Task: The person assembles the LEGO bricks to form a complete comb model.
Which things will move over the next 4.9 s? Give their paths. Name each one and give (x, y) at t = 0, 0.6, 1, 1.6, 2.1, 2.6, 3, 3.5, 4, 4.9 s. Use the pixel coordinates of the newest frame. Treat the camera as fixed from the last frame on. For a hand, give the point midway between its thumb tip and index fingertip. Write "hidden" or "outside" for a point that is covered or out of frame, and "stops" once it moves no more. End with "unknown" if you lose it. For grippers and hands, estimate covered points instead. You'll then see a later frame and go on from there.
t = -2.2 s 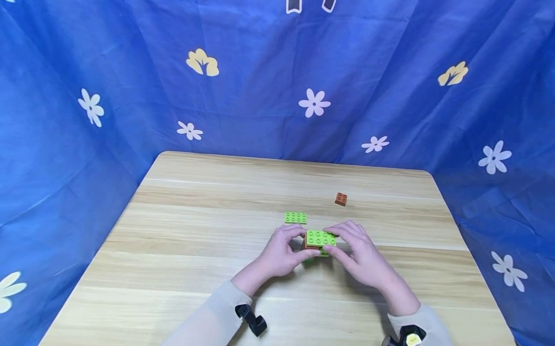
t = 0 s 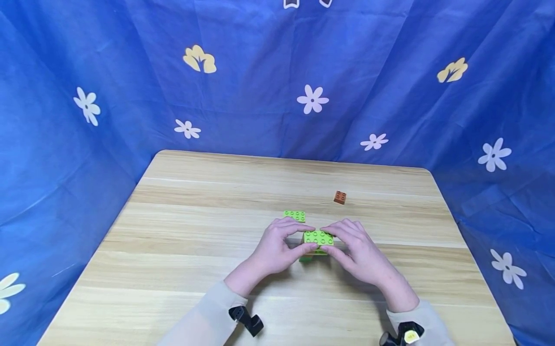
brown square LEGO brick: (340, 197) (340, 197) (340, 197) (340, 197) (340, 197) (340, 197) (340, 197) (340, 197) (340, 197) (331, 204)
right hand: (307, 240) (308, 241) (308, 240) (324, 224) (331, 215) (333, 208) (330, 202) (327, 198) (326, 198) (317, 207)

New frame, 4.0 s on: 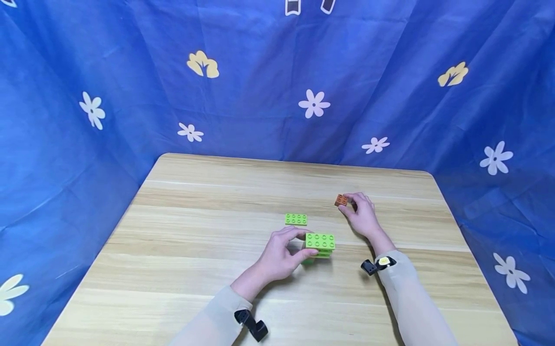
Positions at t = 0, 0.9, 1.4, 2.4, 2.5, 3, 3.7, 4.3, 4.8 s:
brown square LEGO brick: (342, 200) (332, 207) (319, 229) (318, 236) stops
right hand: (328, 201) (319, 210) (305, 234) (303, 241) stops

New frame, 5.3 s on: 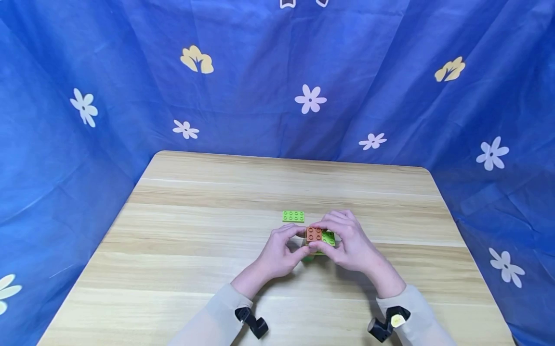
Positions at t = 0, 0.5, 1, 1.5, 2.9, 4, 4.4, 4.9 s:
left hand: (300, 241) (300, 242) (300, 242) (301, 242) (288, 241) (277, 218) stops

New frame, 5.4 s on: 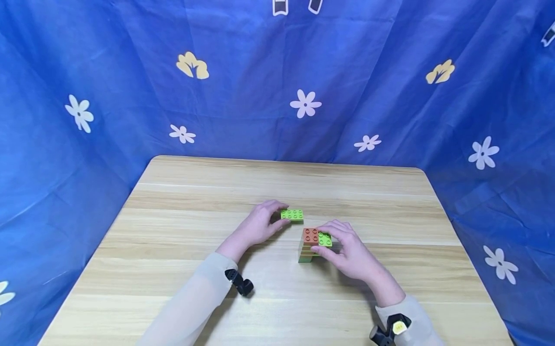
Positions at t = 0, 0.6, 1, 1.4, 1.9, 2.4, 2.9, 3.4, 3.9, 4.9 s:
lime green LEGO plate: (292, 214) (289, 210) (288, 209) (293, 208) (304, 211) (316, 220) (319, 230) stops
left hand: (274, 214) (271, 210) (270, 209) (276, 208) (286, 211) (298, 221) (301, 230) (301, 233) stops

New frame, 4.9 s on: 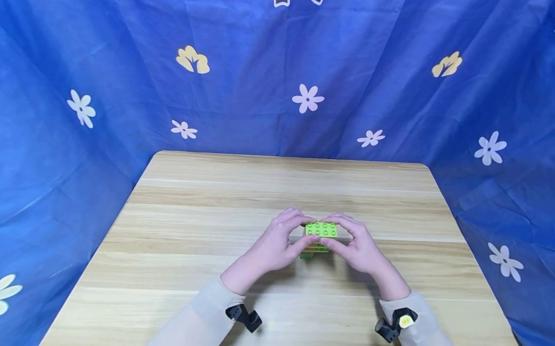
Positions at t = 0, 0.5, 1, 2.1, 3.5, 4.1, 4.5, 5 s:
green and brown LEGO comb assembly: (314, 246) (313, 246) (314, 246) (314, 246) (315, 245) (315, 241) (314, 236) (313, 233)
lime green LEGO plate: (321, 230) (321, 230) (321, 231) (321, 230) (321, 229) (320, 223) (320, 216) (319, 211)
left hand: (304, 231) (305, 232) (305, 232) (303, 233) (304, 231) (303, 226) (302, 219) (300, 213)

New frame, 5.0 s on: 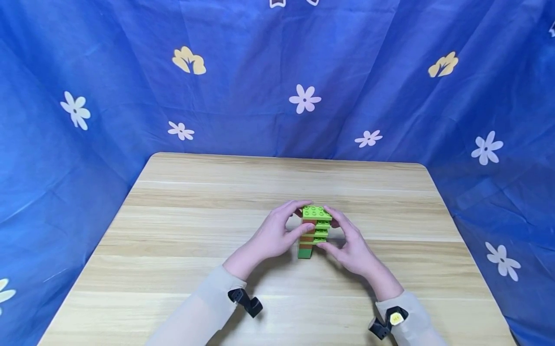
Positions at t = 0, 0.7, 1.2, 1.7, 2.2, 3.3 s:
green and brown LEGO comb assembly: (311, 235) (312, 232) (310, 229) (309, 226) (308, 223) (306, 219)
brown square LEGO brick: (309, 221) (309, 218) (308, 212) (307, 205) (306, 200) (304, 197)
lime green LEGO plate: (317, 212) (317, 209) (315, 204) (314, 198) (312, 193) (309, 192)
left hand: (298, 215) (292, 223) (291, 219) (290, 213) (288, 209) (287, 206)
right hand: (308, 228) (308, 224) (309, 220) (308, 215) (307, 210) (304, 206)

